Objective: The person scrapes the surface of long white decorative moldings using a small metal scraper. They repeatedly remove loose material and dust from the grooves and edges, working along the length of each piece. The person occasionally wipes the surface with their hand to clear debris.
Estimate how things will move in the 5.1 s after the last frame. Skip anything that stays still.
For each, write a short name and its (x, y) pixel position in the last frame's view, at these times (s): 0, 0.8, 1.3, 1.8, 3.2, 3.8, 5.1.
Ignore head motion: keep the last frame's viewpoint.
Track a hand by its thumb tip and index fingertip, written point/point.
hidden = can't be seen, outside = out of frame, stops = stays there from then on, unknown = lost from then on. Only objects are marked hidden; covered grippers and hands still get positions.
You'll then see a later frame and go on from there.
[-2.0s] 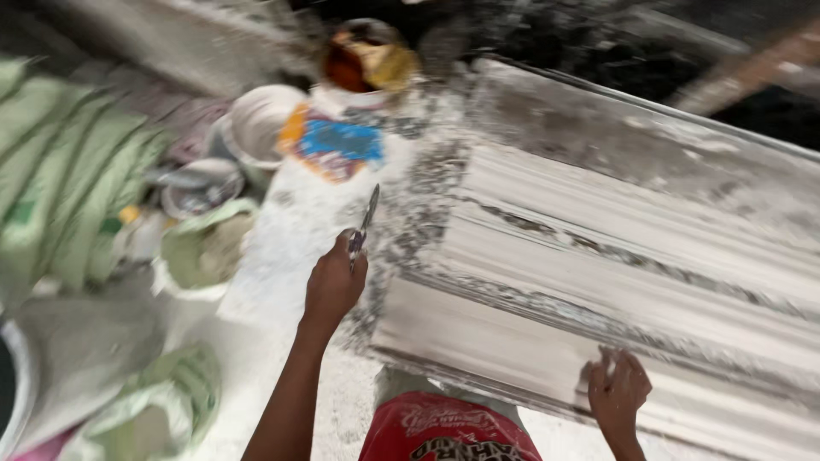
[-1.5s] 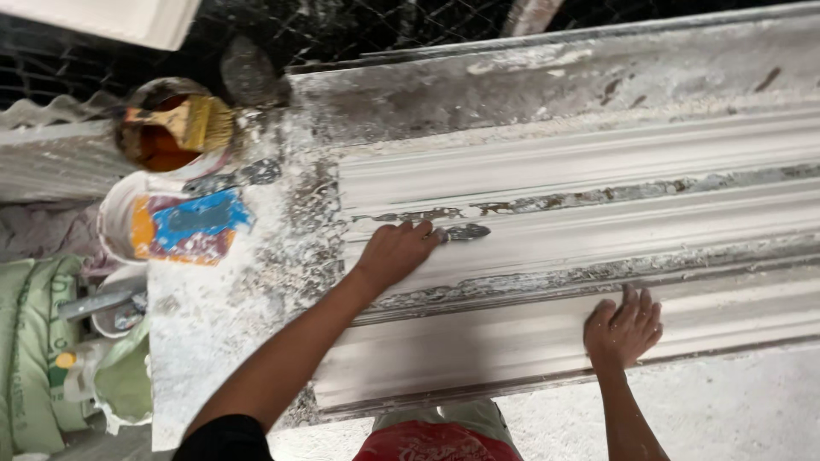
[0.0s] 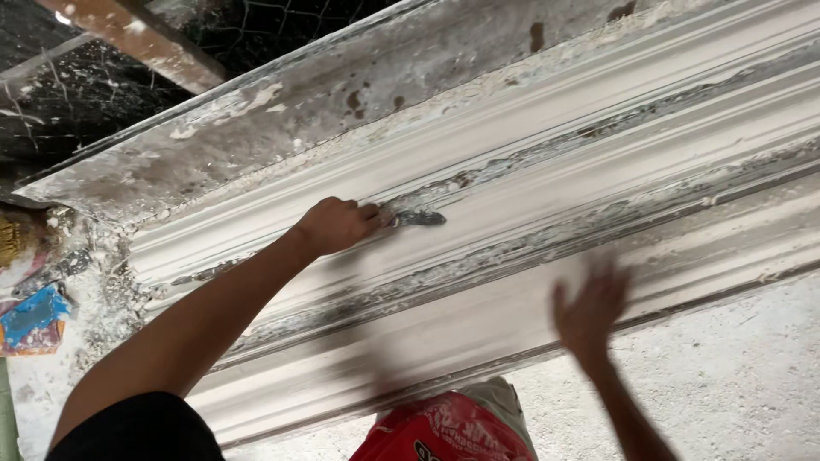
small metal scraper: (402, 218) (623, 146) outside outside outside hidden outside
left hand: (375, 222)/(396, 209) (590, 158)/(589, 155) (784, 70)/(771, 76) outside outside outside outside
right hand: (556, 277)/(595, 248) (604, 244)/(628, 217) outside outside outside outside outside

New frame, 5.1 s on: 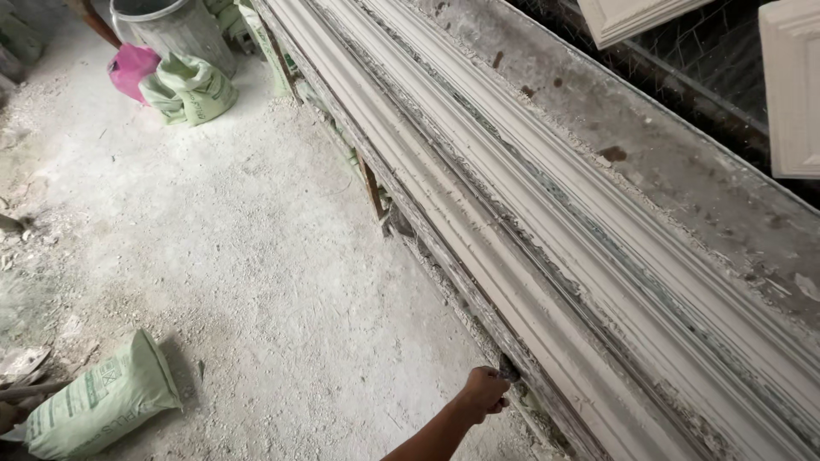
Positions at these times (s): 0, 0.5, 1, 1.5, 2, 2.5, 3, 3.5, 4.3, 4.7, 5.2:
small metal scraper: (505, 373) outside outside outside outside outside outside outside outside (453, 311) (332, 209)
left hand: (513, 380)/(508, 380) outside outside/(718, 438) (708, 459)/(711, 426) (698, 460)/(698, 426) outside/(703, 431) outside/(692, 435) outside/(708, 439) outside/(708, 448) (454, 321)/(466, 328) (334, 211)/(335, 222)
right hand: (571, 425)/(575, 421) outside/(561, 448) outside outside outside outside outside outside outside (465, 370)/(462, 338) (404, 241)/(409, 244)

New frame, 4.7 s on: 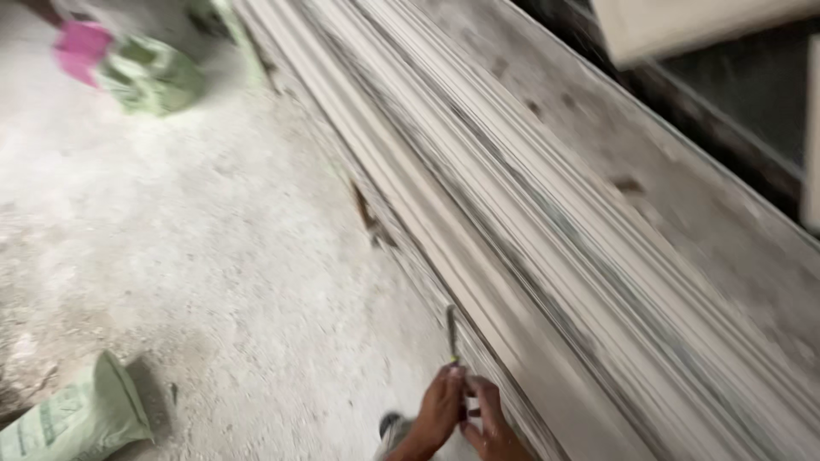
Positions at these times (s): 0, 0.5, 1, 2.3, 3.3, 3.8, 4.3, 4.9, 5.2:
small metal scraper: (454, 355) (316, 231) (262, 121) (315, 17) (318, 30) (309, 17) (311, 17) (225, 36) (248, 54)
left hand: (456, 371)/(469, 376) (318, 234)/(320, 244) (268, 124)/(274, 131) (325, 26)/(313, 22) (326, 37)/(318, 41) (319, 30)/(311, 32) (317, 25)/(305, 9) (224, 37)/(231, 50) (249, 55)/(250, 62)
right hand: (467, 422)/(463, 384) (395, 263)/(401, 266) (366, 128)/(367, 133) (348, 44)/(361, 34) (338, 55)/(362, 37) (340, 60)/(366, 41) (337, 52)/(365, 33) (326, 63)/(337, 54) (315, 58)/(326, 52)

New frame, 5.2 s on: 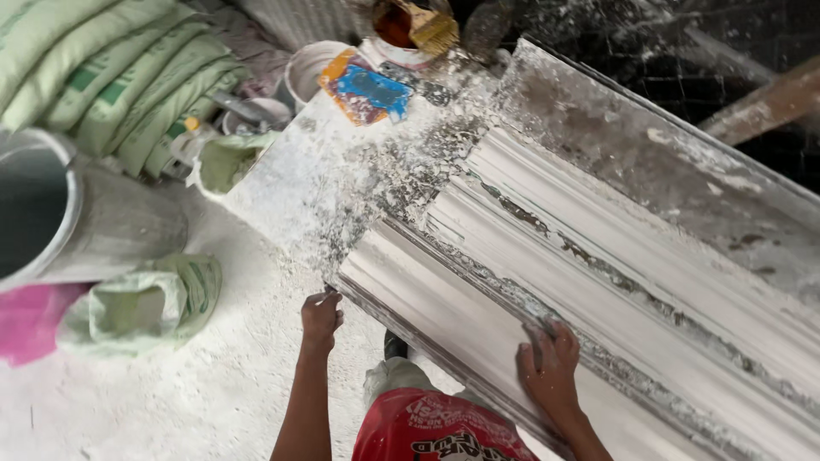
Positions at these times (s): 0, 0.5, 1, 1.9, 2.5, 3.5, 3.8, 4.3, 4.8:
small metal scraper: (328, 289) (345, 234) (438, 234) (473, 256) (486, 265) (531, 294) (522, 282) (565, 316) (639, 366)
left hand: (335, 295)/(333, 297) (334, 256)/(337, 245) (421, 242)/(429, 237) (445, 251)/(451, 251) (464, 265)/(467, 263) (508, 295)/(509, 294) (499, 287)/(508, 285) (542, 316)/(551, 318) (624, 366)/(614, 362)
right hand: (526, 349)/(532, 328) (564, 363)/(583, 348) (567, 363)/(587, 350) (564, 365)/(585, 353) (561, 365)/(584, 355) (560, 363)/(584, 355) (611, 402)/(623, 395) (661, 446)/(688, 455) (653, 437)/(685, 446)

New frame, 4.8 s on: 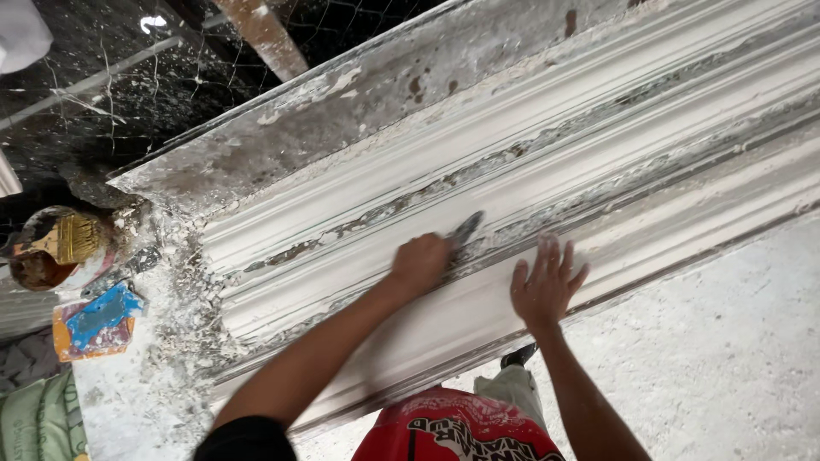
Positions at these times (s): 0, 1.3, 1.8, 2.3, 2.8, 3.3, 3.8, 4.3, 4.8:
small metal scraper: (459, 238) (516, 205) (533, 196) (623, 158) (632, 152) (645, 155) (633, 214) (597, 188) (599, 181)
left hand: (450, 252)/(448, 254) (501, 224)/(502, 215) (521, 227)/(519, 213) (611, 179)/(601, 182) (619, 176)/(611, 171) (637, 170)/(635, 161) (649, 237)/(620, 228) (595, 209)/(591, 198) (609, 202)/(605, 187)
right hand: (524, 259)/(546, 236) (661, 196)/(675, 176) (658, 194)/(675, 176) (662, 192)/(678, 175) (654, 202)/(670, 181) outside (783, 130)/(787, 108) (817, 120)/(813, 101) outside/(816, 101)

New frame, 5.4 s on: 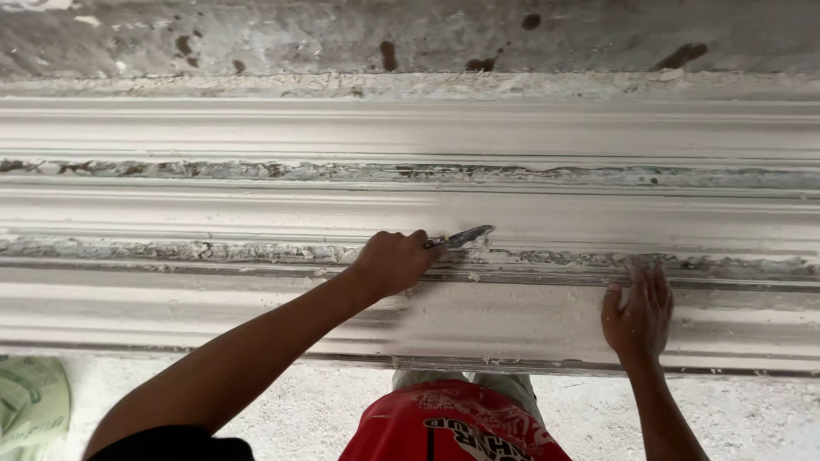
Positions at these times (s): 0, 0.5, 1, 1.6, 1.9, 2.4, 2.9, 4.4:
small metal scraper: (451, 241) (469, 241) (525, 241) (672, 239) (631, 239) (684, 246) (710, 242) outside
left hand: (419, 257)/(436, 244) (448, 262)/(457, 247) (500, 261)/(510, 249) (644, 258)/(642, 247) (615, 254)/(619, 241) (666, 267)/(667, 252) (699, 264)/(701, 251) (815, 287)/(810, 275)
right hand: (615, 286)/(632, 260) (615, 288)/(639, 265) (616, 288)/(638, 272) (640, 301)/(652, 282) outside outside outside outside

